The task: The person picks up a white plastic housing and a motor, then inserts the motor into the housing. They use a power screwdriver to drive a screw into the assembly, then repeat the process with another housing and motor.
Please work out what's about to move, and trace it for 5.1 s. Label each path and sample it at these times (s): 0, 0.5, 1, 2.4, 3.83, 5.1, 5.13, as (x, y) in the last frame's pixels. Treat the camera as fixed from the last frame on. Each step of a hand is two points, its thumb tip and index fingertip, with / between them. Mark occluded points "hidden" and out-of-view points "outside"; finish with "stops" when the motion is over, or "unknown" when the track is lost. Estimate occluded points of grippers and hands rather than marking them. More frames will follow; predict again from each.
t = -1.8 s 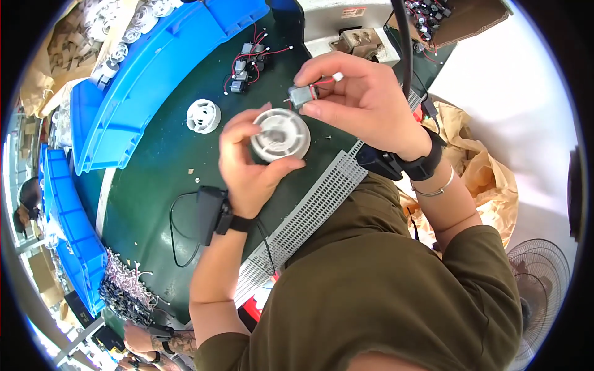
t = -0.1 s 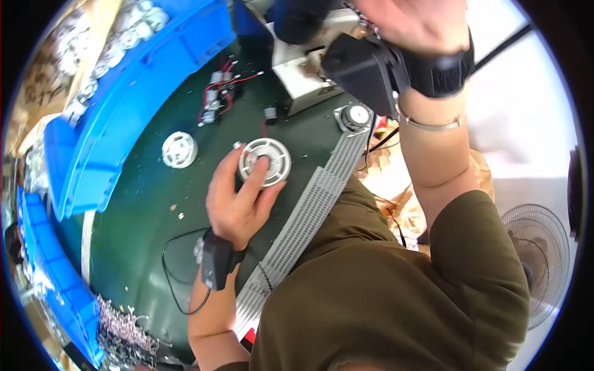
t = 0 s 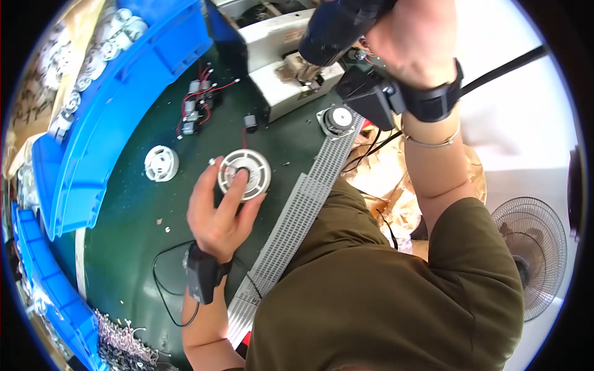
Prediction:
black power screwdriver: (339, 26) (348, 43) (358, 60) (291, 137) (281, 123) (266, 110) (263, 109)
left hand: (255, 194)/(245, 172) (247, 201)/(238, 176) (251, 199)/(237, 175) (256, 190)/(245, 189) (267, 188)/(249, 176) stops

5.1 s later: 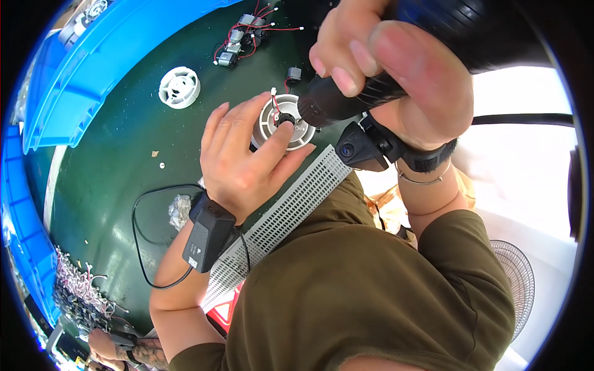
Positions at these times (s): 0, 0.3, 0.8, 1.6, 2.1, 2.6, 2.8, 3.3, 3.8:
white round plastic housing: (287, 122) (285, 120) (75, 204) (83, 221) stops
white round plastic housing: (179, 87) (179, 87) (179, 87) (280, 112) (290, 124) (290, 124) (290, 124) (290, 124) (283, 121)
black power screwdriver: (408, 56) (421, 44) (439, 25) hidden hidden hidden hidden hidden hidden
small motor with red wires: (287, 121) (284, 118) (75, 204) (80, 220) (80, 220) (80, 220) (80, 220) (80, 220) hidden
small motor with red wires: (294, 75) (294, 75) (294, 75) (331, 107) (341, 116) hidden hidden hidden hidden
small motor with red wires: hidden hidden hidden hidden hidden (181, 78) (182, 93) (284, 167) (312, 108)
left hand: (298, 147)/(286, 126) (295, 146)/(281, 126) (77, 191)/(57, 188) (283, 140)/(244, 65) (206, 95)/(194, 78) (195, 83)/(183, 79) (171, 115)/(169, 114) (294, 171)/(276, 147) (291, 146)/(269, 91)

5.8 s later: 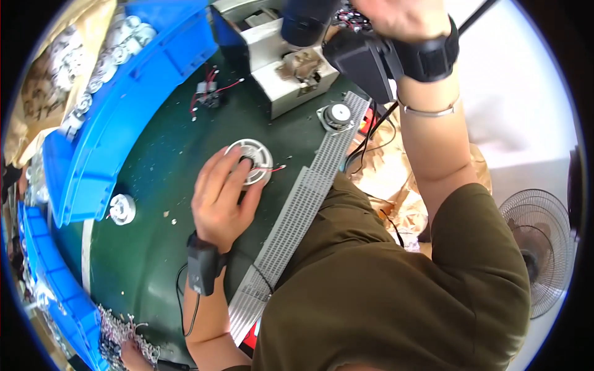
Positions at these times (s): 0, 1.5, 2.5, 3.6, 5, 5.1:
white round plastic housing: (250, 161) (249, 164) (254, 160) (138, 201) hidden hidden
white round plastic housing: (122, 209) (122, 209) (122, 209) hidden (248, 165) (248, 164)
black power screwdriver: (306, 19) (343, 57) (292, 78) (358, 42) (312, 70) (309, 75)
small motor with red wires: (247, 162) (249, 165) (255, 160) (139, 200) hidden hidden
left hand: (256, 179)/(249, 162) (263, 180)/(250, 164) (267, 178)/(253, 162) (159, 210)/(136, 205) (258, 185)/(236, 152) (261, 186)/(238, 155)
right hand: outside (355, 5)/outside (240, 30)/outside outside outside outside

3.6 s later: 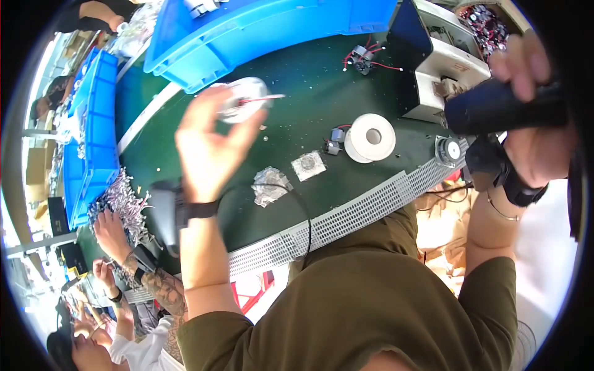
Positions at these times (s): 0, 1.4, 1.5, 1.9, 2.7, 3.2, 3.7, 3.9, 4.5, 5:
black power screwdriver: (501, 105) (476, 103) (474, 105) (443, 79) (447, 69) (443, 93) (442, 93) (450, 96) (455, 98) (448, 97)
left hand: (254, 121)/(235, 103) (355, 156)/(358, 118) (356, 159)/(357, 122) (365, 160)/(359, 109) (364, 150)/(365, 111) (368, 157)/(371, 121) (368, 156)/(370, 125) stops

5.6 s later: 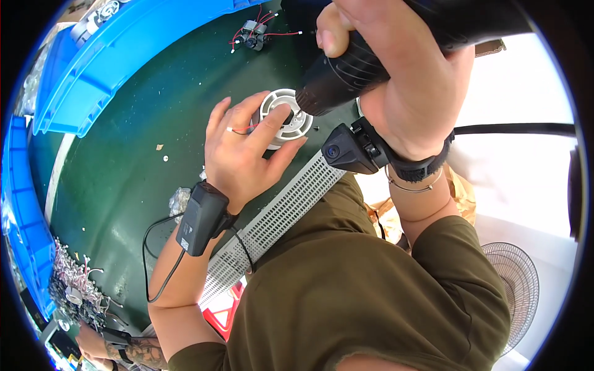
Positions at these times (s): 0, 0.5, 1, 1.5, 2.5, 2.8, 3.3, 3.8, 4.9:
black power screwdriver: (371, 56) (378, 50) (430, 55) (487, 89) (365, 37) (402, 52) hidden hidden (406, 66)
small motor with red wires: (286, 116) (278, 116) (278, 116) (278, 116) (278, 116) (263, 107) (380, 225) hidden hidden
small motor with red wires: hidden hidden hidden (240, 148) (240, 148) (240, 148) hidden hidden (228, 144)
left hand: (292, 139)/(285, 109) (290, 147)/(275, 101) (282, 112)/(285, 111) (247, 76)/(245, 70) (246, 140)/(230, 118) (251, 103)/(238, 111) (378, 213)/(368, 215) (406, 130)/(396, 126) (227, 153)/(219, 132)

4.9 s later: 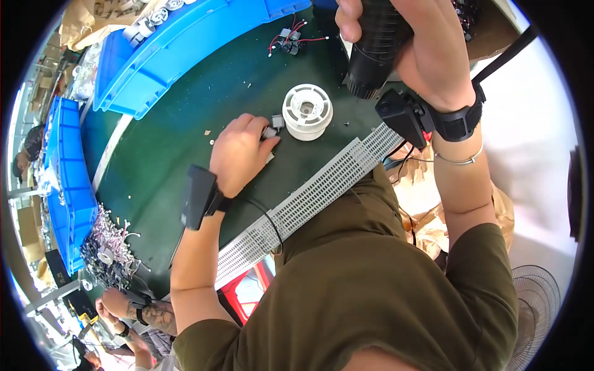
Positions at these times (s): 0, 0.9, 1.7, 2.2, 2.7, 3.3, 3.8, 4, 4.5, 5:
black power screwdriver: (376, 46) (396, 39) (443, 26) (435, 25) (429, 27) (430, 27) (426, 27) (448, 28) outside (417, 20)
small motor with red wires: (268, 133) (306, 110) (308, 108) (309, 107) (304, 110) stops
left hand: (269, 142)/(263, 124) (296, 116)/(305, 98) (300, 119)/(317, 105) (294, 120)/(301, 106) (298, 120)/(304, 108) (274, 104)/(276, 88) (264, 99)/(264, 83) (284, 74)/(287, 48) unknown

